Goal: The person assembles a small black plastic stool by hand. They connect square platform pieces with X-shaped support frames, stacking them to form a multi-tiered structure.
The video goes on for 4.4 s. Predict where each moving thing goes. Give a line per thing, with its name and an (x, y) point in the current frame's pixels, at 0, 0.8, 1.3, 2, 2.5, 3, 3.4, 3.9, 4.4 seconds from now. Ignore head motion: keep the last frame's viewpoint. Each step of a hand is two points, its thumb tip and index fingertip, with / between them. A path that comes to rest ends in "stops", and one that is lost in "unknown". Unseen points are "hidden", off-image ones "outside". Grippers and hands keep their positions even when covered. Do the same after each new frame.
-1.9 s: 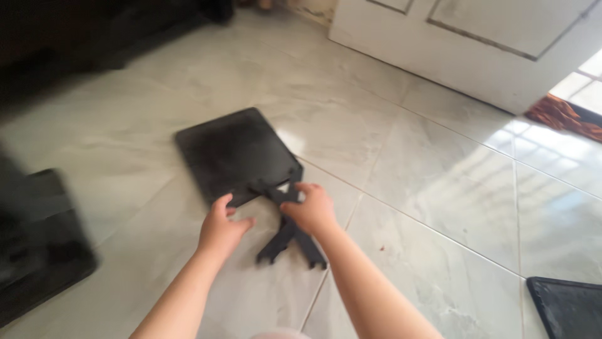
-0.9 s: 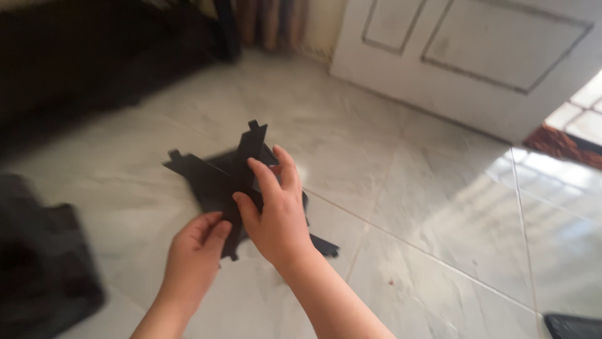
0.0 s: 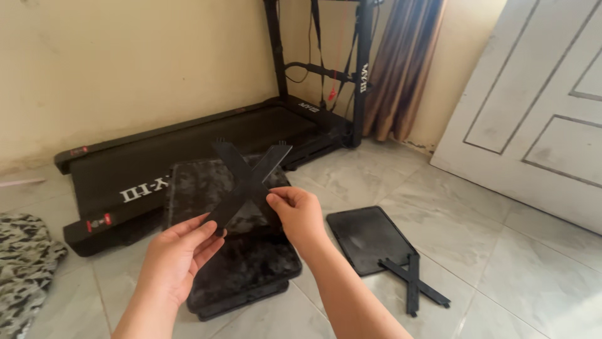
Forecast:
black X-shaped support frame: (248, 185) (234, 165) (268, 165) (283, 162) (286, 141) (321, 158) (321, 174) (314, 164) (306, 172)
black multi-tier plastic stool: (235, 240) (307, 209) (296, 219) (274, 228) (290, 223) (304, 223) stops
left hand: (207, 224)/(212, 216) (189, 205)/(194, 198) (230, 206)/(233, 198) (239, 200)/(239, 190) (244, 183)/(246, 173) (271, 184)/(274, 177) (272, 192)/(275, 185) (270, 206)/(273, 199) (268, 212)/(271, 204)
right hand: (271, 194)/(270, 192) (284, 225)/(265, 207) (352, 213)/(335, 201) (338, 199)/(336, 185) (346, 203)/(341, 196) (345, 186)/(348, 163) (327, 199)/(325, 192) (329, 187)/(325, 175) (335, 202)/(333, 194)

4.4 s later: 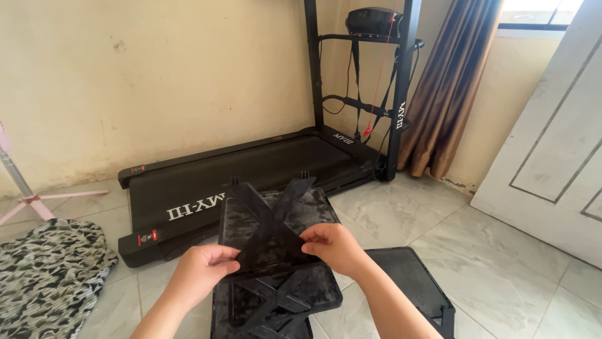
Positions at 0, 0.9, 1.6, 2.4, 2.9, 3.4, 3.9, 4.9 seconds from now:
black X-shaped support frame: (272, 222) (271, 223) (268, 227) (264, 230) (265, 227) (265, 229) (264, 210) (273, 220)
left hand: (235, 265)/(239, 255) (234, 269)/(239, 260) (233, 269)/(232, 261) (233, 272)/(231, 262) (228, 270)/(229, 263) (245, 274)/(239, 251) (257, 263)/(257, 253) (259, 247)/(269, 239)
right hand: (306, 249)/(303, 239) (306, 249)/(301, 240) (305, 248)/(302, 237) (285, 254)/(286, 242) (286, 254)/(288, 241) (289, 260)/(287, 248) (302, 222)/(305, 201) (301, 200)/(293, 185)

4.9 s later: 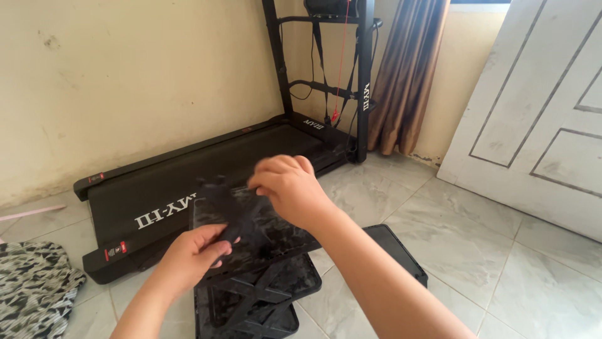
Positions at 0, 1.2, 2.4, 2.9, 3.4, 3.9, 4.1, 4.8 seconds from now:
black X-shaped support frame: (240, 217) (243, 223) (237, 220) (236, 217) (247, 207) (246, 221) (251, 210) (252, 223)
left hand: (230, 244)/(239, 235) (218, 268)/(223, 244) (211, 260)/(211, 249) (212, 260)/(213, 250) (203, 253)/(206, 233) (192, 203)/(185, 183) (208, 215)/(184, 193) (216, 256)/(220, 250)
right hand: (266, 194)/(255, 179) (278, 250)/(276, 241) (272, 244)/(274, 237) (273, 246)/(273, 238) (268, 249)/(268, 235) (270, 243)/(265, 226) (270, 239)/(269, 231) (277, 240)/(271, 229)

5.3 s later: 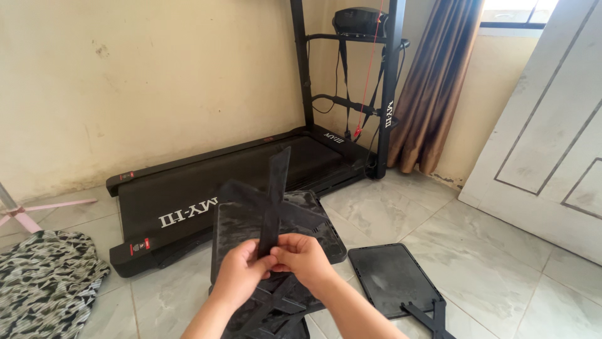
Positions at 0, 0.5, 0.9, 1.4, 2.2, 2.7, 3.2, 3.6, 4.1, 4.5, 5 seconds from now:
black X-shaped support frame: (274, 206) (269, 220) (274, 222) (273, 226) (269, 226) (272, 225) (276, 225) (276, 229) (269, 226) (266, 224) (259, 216)
left hand: (272, 258)/(274, 245) (251, 270)/(252, 256) (254, 275)/(252, 258) (251, 278)/(246, 264) (238, 269)/(244, 255) (238, 271)/(247, 258) (244, 274)/(251, 266) (242, 274)/(241, 269) (233, 276)/(234, 267) (231, 273)/(232, 266) (230, 270)/(230, 262)
right hand: (274, 251)/(268, 244) (300, 252)/(299, 237) (306, 260)/(303, 243) (306, 262)/(305, 247) (308, 251)/(304, 243) (308, 254)/(307, 247) (312, 251)/(310, 246) (310, 250)/(310, 245) (309, 252)/(308, 247) (302, 251)/(302, 245) (297, 247)/(300, 236)

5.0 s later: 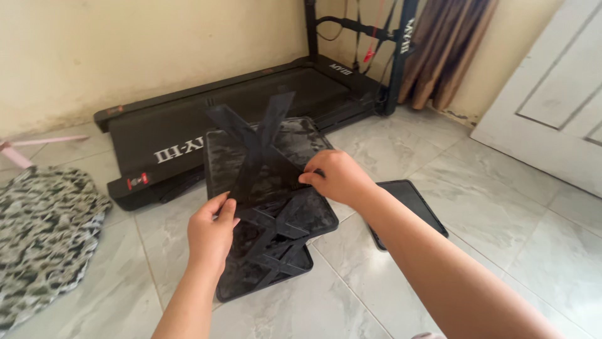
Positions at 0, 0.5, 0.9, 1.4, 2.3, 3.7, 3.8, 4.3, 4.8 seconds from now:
black X-shaped support frame: (260, 148) (258, 148) (257, 158) (253, 162) (251, 162) (218, 162) (220, 162) (225, 162) (221, 158)
black multi-tier plastic stool: (266, 205) (264, 213) (261, 215) (264, 214) (267, 209) (257, 207) (256, 208) (260, 205) (253, 199)
left hand: (233, 203)/(233, 196) (230, 209)/(229, 201) (230, 212)/(228, 203) (228, 209)/(228, 198) (223, 207)/(223, 202) (274, 200)/(269, 198) (269, 203)/(272, 197) (266, 201)/(273, 197) (270, 197)/(273, 193)
right hand: (302, 179)/(305, 168) (236, 193)/(245, 191) (238, 197)/(249, 202) (234, 201)/(245, 205) (296, 185)/(295, 174) (279, 195)/(271, 188) (275, 196)/(272, 186) (258, 197)/(265, 188) (257, 194)/(268, 188)

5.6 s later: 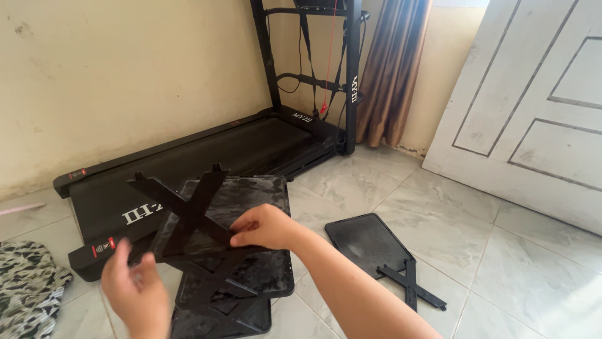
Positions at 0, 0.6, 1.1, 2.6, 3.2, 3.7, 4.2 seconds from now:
black X-shaped support frame: (192, 215) (197, 208) (179, 215) (98, 179) (102, 191) hidden hidden
black X-shaped support frame: (410, 285) (410, 285) (410, 285) (410, 285) (410, 285) (399, 261) (389, 261)
black multi-tier plastic stool: (226, 254) (230, 254) (221, 251) (180, 254) (177, 269) (177, 269) hidden
left hand: (154, 257)/(128, 246) (176, 247)/(173, 233) (246, 258)/(211, 274) (197, 256)/(197, 256) (265, 253)/(270, 250) (369, 276)/(345, 258) (381, 294)/(370, 270)
right hand: (235, 243)/(233, 230) (239, 246)/(243, 234) (276, 218)/(276, 226) (250, 241)/(254, 234) (281, 242)/(280, 239) (376, 265)/(380, 252) (383, 281)/(392, 273)

